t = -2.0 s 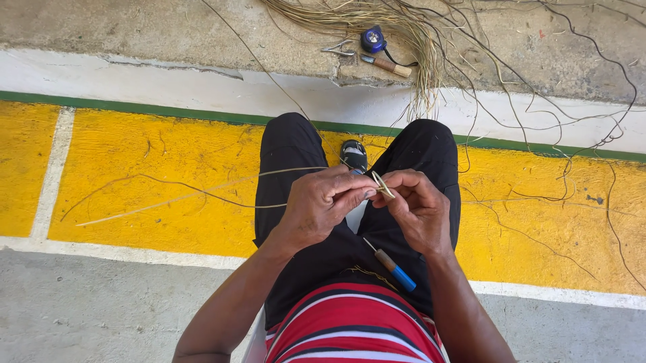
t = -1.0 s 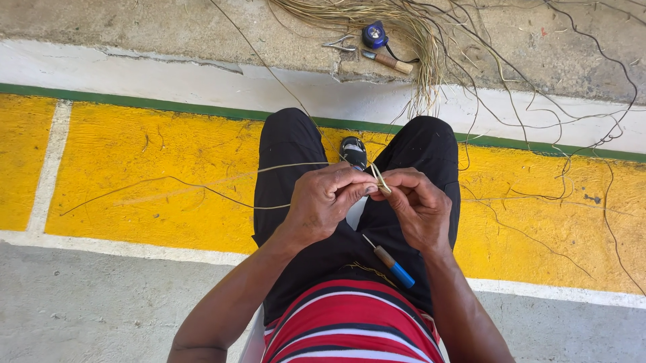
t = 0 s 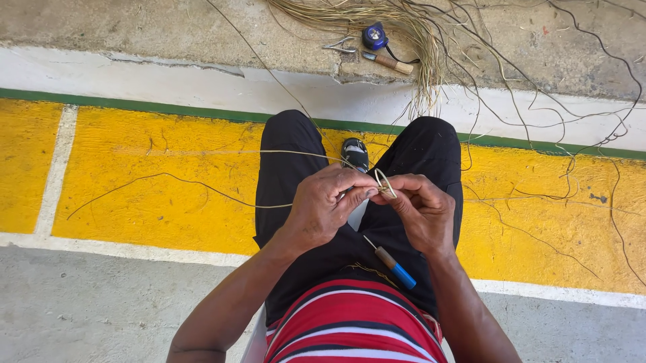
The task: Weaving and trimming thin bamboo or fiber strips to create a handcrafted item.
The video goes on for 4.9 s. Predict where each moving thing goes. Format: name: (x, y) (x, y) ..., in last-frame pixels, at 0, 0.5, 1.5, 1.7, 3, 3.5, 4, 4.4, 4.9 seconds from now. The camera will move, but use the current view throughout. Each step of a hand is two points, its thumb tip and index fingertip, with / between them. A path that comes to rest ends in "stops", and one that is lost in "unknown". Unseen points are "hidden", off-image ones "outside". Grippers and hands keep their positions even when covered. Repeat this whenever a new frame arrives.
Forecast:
small woven fiber ring with long strands: (385, 189) (384, 187) (376, 177) (374, 176) (377, 212) (376, 214) (346, 172) (365, 188) (350, 180)
blue-handled awl: (395, 266) (395, 266) (395, 266) (395, 266) (395, 266) (395, 266) (391, 259) (421, 187) (355, 173)
left hand: (375, 194)/(375, 183) (372, 189)/(375, 182) (366, 179)/(367, 171) (363, 178)/(367, 168) (366, 211)/(377, 206) (373, 215)/(384, 213) (346, 166)/(345, 155) (371, 180)/(373, 169) (351, 172)/(351, 158)
right hand: (388, 194)/(386, 183) (384, 193)/(384, 184) (377, 184)/(379, 181) (376, 183)/(377, 180) (368, 153)/(378, 169) (380, 86)/(388, 104) (385, 272)/(389, 252) (406, 187)/(408, 191) (360, 178)/(360, 178)

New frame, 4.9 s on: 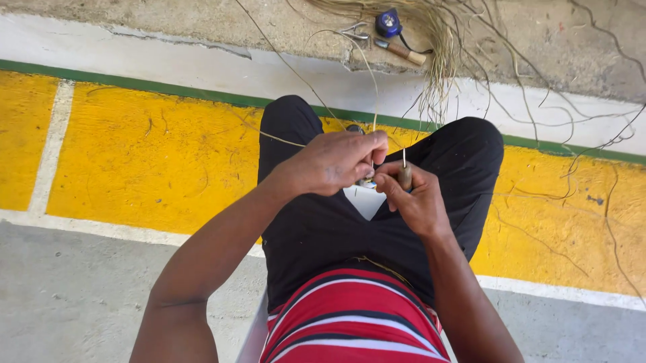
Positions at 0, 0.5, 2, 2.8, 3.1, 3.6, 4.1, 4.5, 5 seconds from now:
small woven fiber ring with long strands: (369, 179) (369, 171) (371, 188) (368, 192) (371, 189) (368, 187) (363, 173) stops
blue-handled awl: (405, 180) (388, 177) (404, 217) (398, 216) (393, 216) (388, 211) (409, 189) (545, 69) hidden
left hand: (372, 172)/(373, 157) (370, 177)/(375, 168) (370, 199)/(373, 186) (363, 204)/(369, 190) (368, 198)/(371, 183) (365, 198)/(368, 184) (356, 177)/(367, 176) (357, 180)/(368, 183) (354, 177)/(365, 177)
right hand: (380, 178)/(378, 178) (375, 172)/(377, 173) (392, 221)/(385, 196) (387, 223)/(382, 202) (393, 216)/(385, 199) (383, 214)/(378, 196) (394, 186)/(392, 184) (541, 25)/(528, 43) unknown

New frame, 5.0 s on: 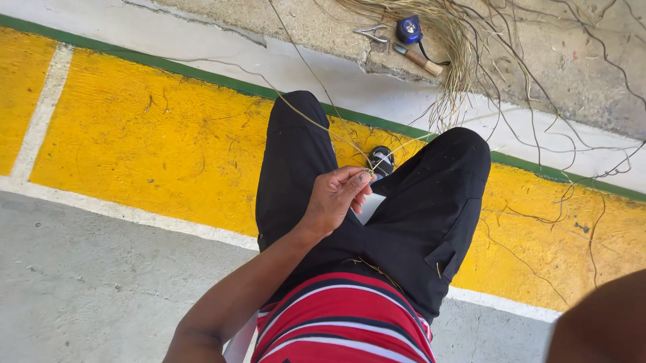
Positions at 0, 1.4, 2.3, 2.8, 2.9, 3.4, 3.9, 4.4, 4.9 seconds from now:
small woven fiber ring with long strands: (370, 172) (388, 186) (393, 205) (397, 223) (401, 210) (406, 241) (398, 184) (404, 201) (396, 206)
blue-handled awl: hidden (417, 214) (428, 204) (460, 186) (426, 211) (426, 218) (425, 226) (425, 235) (420, 231)
left hand: (365, 177)/(375, 178) (380, 192)/(391, 189) (383, 207)/(392, 218) (390, 219)/(394, 228) (392, 211)/(396, 221) (397, 232)/(398, 243) (391, 190)/(397, 194) (400, 210)/(397, 198) (390, 216)/(393, 203)

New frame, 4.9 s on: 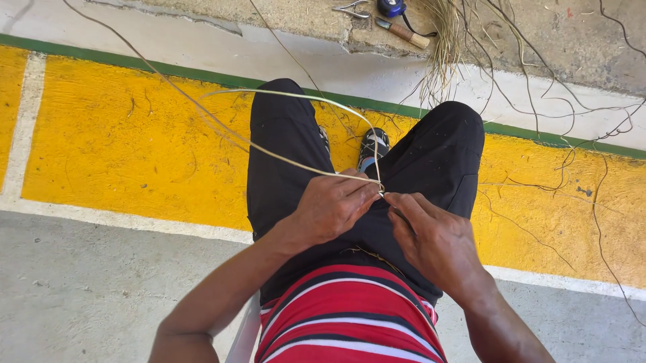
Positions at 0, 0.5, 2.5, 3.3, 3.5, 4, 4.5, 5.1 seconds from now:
small woven fiber ring with long strands: (381, 189) (371, 182) (363, 160) (374, 170) (372, 170) (373, 174) (372, 184) (368, 198)
blue-handled awl: (407, 212) (402, 208) hidden (424, 193) (421, 192) (409, 196) (411, 199) (410, 194)
left hand: (375, 200)/(377, 186) (372, 195)/(371, 175) (362, 167)/(368, 165) (368, 178)/(374, 172) (367, 179)/(374, 173) (367, 184)/(374, 175) (365, 193)/(374, 186) (365, 203)/(377, 207)

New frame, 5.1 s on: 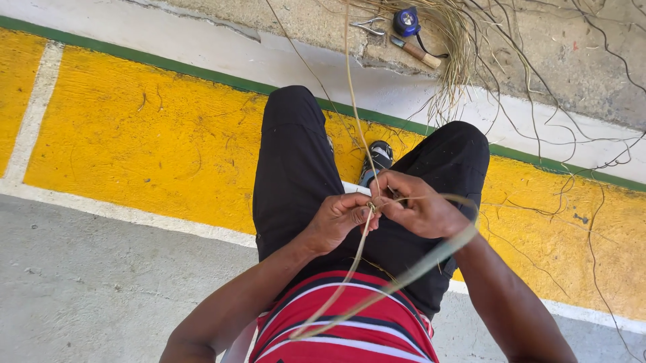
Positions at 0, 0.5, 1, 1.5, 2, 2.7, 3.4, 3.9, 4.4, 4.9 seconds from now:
small woven fiber ring with long strands: (371, 206) (391, 200) (410, 184) (419, 206) (435, 217) (422, 212) (397, 202) (397, 196) (397, 179) (401, 176)
blue-handled awl: (414, 204) (412, 201) (428, 213) (444, 227) (460, 243) (451, 233) (448, 220) (431, 215) (427, 199) (422, 207)
left hand: (369, 211)/(380, 215) (382, 207)/(393, 215) (401, 187)/(409, 193) (420, 207)/(418, 196) (434, 215)/(440, 206) (422, 210)/(426, 201) (392, 208)/(387, 202) (391, 205)/(386, 192) (389, 183)/(385, 179) (391, 175)/(396, 167)
right hand: (382, 198)/(380, 196) (413, 159)/(398, 172) (430, 190)/(426, 193) (415, 215)/(417, 211) (429, 224)/(433, 223) (421, 218)/(420, 216) (410, 210)/(414, 198) (398, 200)/(406, 194) (405, 183)/(404, 179) (401, 185)/(399, 182)

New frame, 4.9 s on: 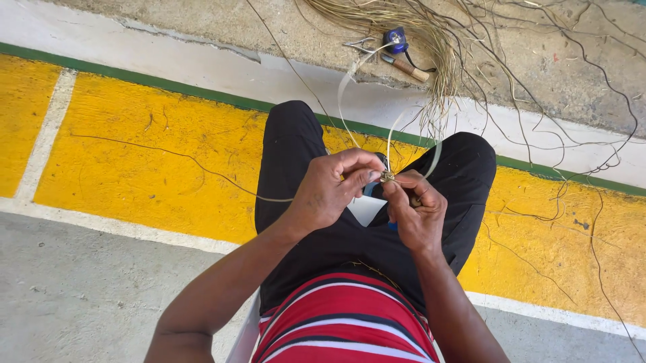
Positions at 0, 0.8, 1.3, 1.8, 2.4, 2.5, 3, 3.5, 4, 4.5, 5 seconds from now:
small woven fiber ring with long strands: (387, 176) (384, 214) (386, 206) (399, 212) (397, 209) (404, 221) (392, 219) (360, 192) (345, 191) (332, 193) (337, 201)
blue-handled awl: (409, 207) hidden hidden hidden hidden hidden hidden (397, 197) (376, 206) (379, 220) (365, 225)
left hand: (376, 175)/(381, 168) (378, 211)/(383, 208) (380, 205)/(384, 200) (391, 207)/(403, 203) (392, 206)/(403, 203) (397, 218)/(408, 216) (389, 216)/(399, 217) (366, 180)/(370, 162) (339, 192)/(350, 200) (334, 200)/(330, 197) (336, 210)/(335, 202)
right hand: (388, 186)/(387, 183) (397, 175)/(396, 175) (392, 189)/(396, 192) (400, 170)/(395, 180) (397, 167)/(397, 188) (395, 157)/(398, 177) (391, 103)/(397, 125) (370, 196)/(367, 189) (350, 193)/(349, 189) (355, 204)/(353, 195) (345, 204)/(345, 201)

